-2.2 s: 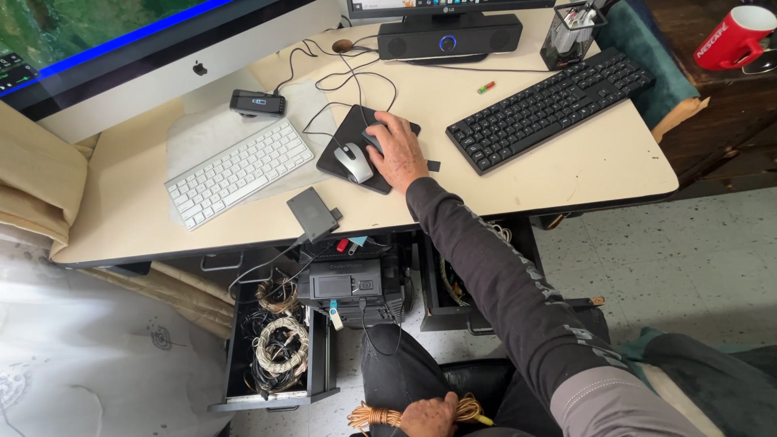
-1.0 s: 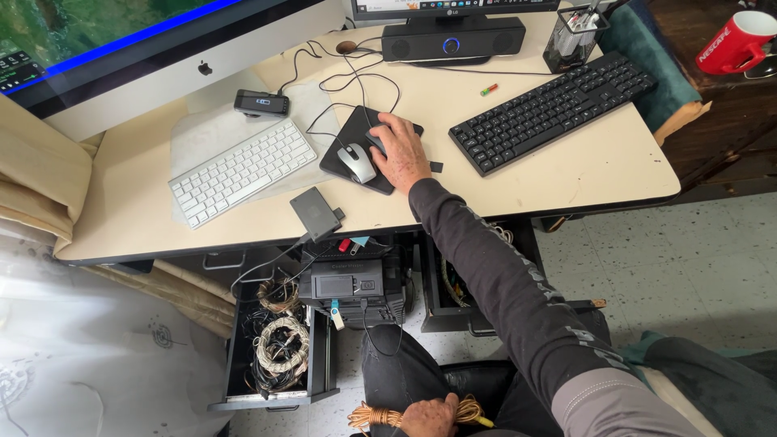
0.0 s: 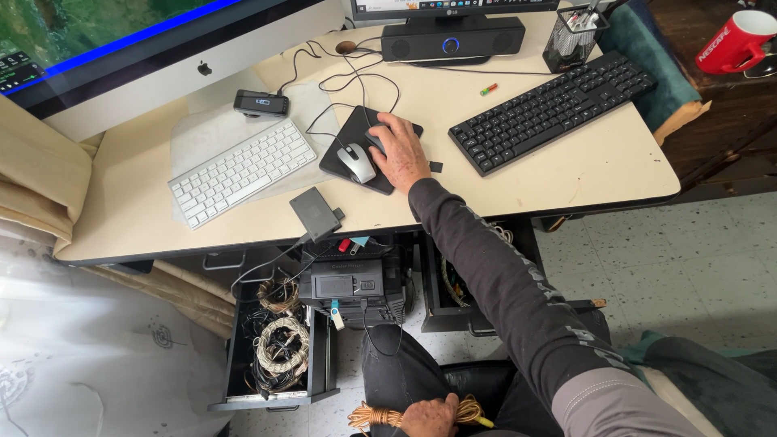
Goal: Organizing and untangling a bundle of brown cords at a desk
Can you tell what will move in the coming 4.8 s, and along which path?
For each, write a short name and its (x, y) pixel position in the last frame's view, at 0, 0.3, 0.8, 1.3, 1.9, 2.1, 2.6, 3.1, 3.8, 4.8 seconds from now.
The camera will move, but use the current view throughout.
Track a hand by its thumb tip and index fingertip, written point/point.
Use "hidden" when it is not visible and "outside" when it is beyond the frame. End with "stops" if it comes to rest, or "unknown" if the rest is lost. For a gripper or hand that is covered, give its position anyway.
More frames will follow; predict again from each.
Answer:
bundle of brown cord with yellow plugs: (415, 415) (415, 415) (415, 415) (416, 416) (414, 416) (415, 416) (415, 415) (415, 415) (415, 415) (444, 390)
left hand: (459, 431)/(448, 410) (457, 430)/(447, 410) (457, 429)/(448, 410) (458, 432)/(448, 410) (458, 431)/(447, 410) (459, 430)/(447, 410) (457, 431)/(448, 409) (458, 430)/(447, 410) (459, 432)/(447, 410) (467, 386)/(461, 380)
right hand: (373, 148)/(371, 134) (373, 148)/(371, 134) (374, 149)/(371, 134) (374, 148)/(371, 133) (373, 149)/(372, 134) (373, 149)/(371, 134) (374, 149)/(371, 134) (374, 148)/(371, 135) (374, 148)/(372, 134) (450, 321)/(426, 302)

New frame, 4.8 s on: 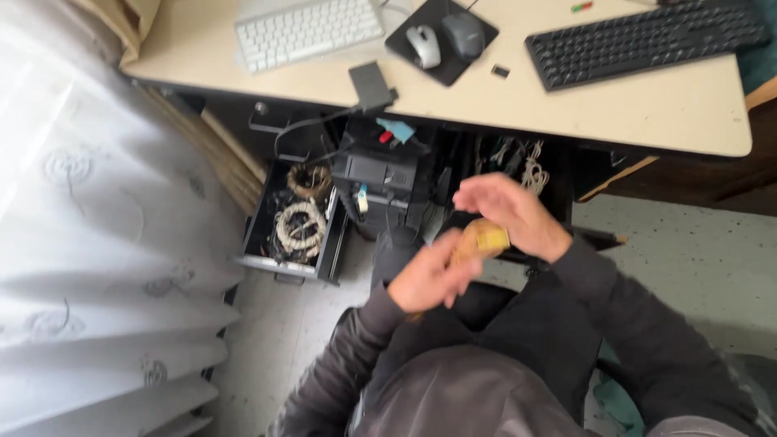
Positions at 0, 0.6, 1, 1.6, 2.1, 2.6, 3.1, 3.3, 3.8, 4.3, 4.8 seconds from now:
bundle of brown cord with yellow plugs: (454, 263) (459, 256) (513, 296) (507, 308) (504, 334) (500, 326) (506, 341) (506, 339) (493, 331) stops
left hand: (477, 263)/(472, 260) (439, 210)/(440, 205) (569, 353)/(580, 291) (534, 300)/(532, 292) (533, 291)/(542, 323) (528, 281)/(540, 297) (550, 309)/(551, 326) (556, 303)/(557, 327) (539, 291)/(534, 311) (529, 282)/(530, 302) (532, 288)/(528, 306)
right hand: (480, 202)/(461, 183) (487, 302)/(480, 280) (527, 314)/(526, 289) (579, 292)/(576, 282) (584, 300)/(578, 293) (578, 300)/(568, 279) (582, 296)/(575, 287) (593, 297)/(586, 288) (571, 309)/(571, 307) (559, 294)/(565, 263) (568, 289)/(550, 285)

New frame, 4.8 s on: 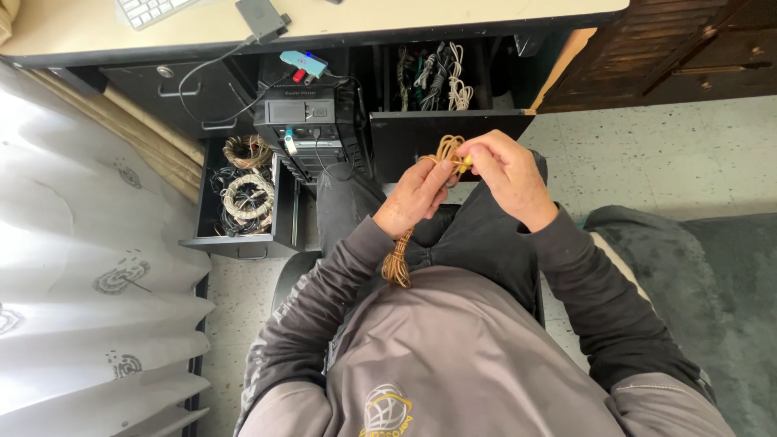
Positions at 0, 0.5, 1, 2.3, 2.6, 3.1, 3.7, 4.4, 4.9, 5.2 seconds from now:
bundle of brown cord with yellow plugs: (418, 208) (419, 196) (420, 227) (444, 164) (400, 163) (400, 159) (415, 161) (416, 161) (414, 175) (416, 174)
left hand: (448, 161)/(453, 185) (431, 145)/(444, 166) (461, 204)/(454, 237) (448, 175)/(462, 156) (418, 138)/(424, 115) (419, 138)/(424, 122) (434, 147)/(439, 122) (434, 142)/(435, 128) (423, 127)/(437, 118) (428, 133)/(440, 127)
right hand: (474, 146)/(461, 151) (438, 173)/(456, 132) (446, 220)/(425, 173) (553, 101)/(544, 105) (479, 175)/(472, 172) (604, 381)/(514, 366) (610, 327)/(528, 300) (447, 135)/(458, 80) (467, 133)/(462, 135) (496, 119)/(491, 123)

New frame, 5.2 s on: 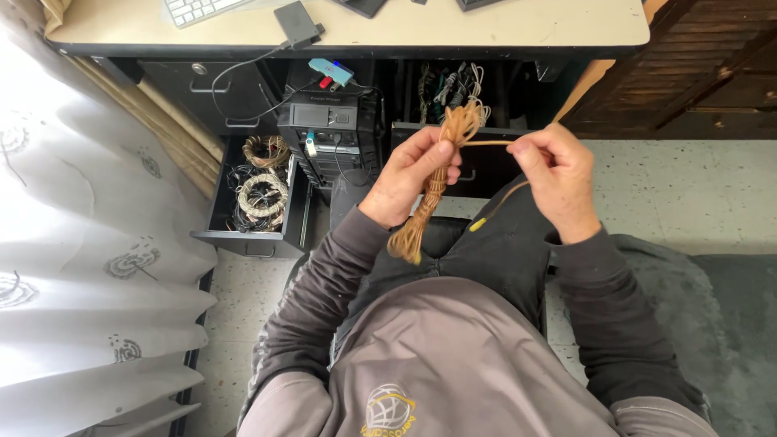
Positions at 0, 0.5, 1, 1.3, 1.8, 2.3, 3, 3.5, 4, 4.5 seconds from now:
bundle of brown cord with yellow plugs: (433, 185) (434, 176) (441, 203) (435, 198) (433, 179) (413, 171) (420, 186) (430, 164) (428, 172) (436, 192)
left hand: (449, 146)/(460, 141) (457, 155)/(455, 148) (456, 151)/(470, 172) (473, 183)/(458, 147) (447, 143)/(447, 142) (405, 118)/(433, 136) (448, 145)/(455, 153) (434, 133)/(449, 156) (431, 132)/(450, 142) (465, 165)/(467, 167)
right hand: (515, 137)/(510, 141) (544, 124)/(540, 134) (454, 198)/(454, 147) (477, 167)/(470, 174) (508, 152)/(492, 165) (554, 144)/(542, 147) (444, 199)/(436, 156) (513, 153)/(501, 153) (549, 133)/(536, 132) (463, 197)/(462, 151)

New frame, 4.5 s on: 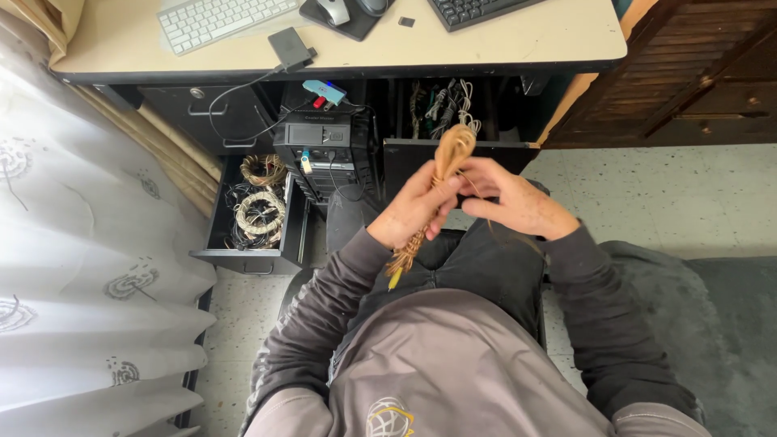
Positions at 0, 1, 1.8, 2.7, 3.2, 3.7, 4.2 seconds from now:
bundle of brown cord with yellow plugs: (430, 203) (428, 200) (451, 187) (423, 189) (433, 191) (414, 182) (393, 182)
left hand: (457, 176)/(459, 178) (448, 168)/(450, 170) (462, 199)/(453, 184) (448, 172)/(444, 162) (436, 161)/(451, 173) (423, 145)/(437, 158) (403, 146)/(416, 162)
right hand: (456, 206)/(453, 162) (486, 163)/(485, 166) (478, 167)/(476, 176) (466, 190)/(464, 171) (484, 164)/(483, 166) (477, 159)/(471, 165) (404, 73)/(400, 66)

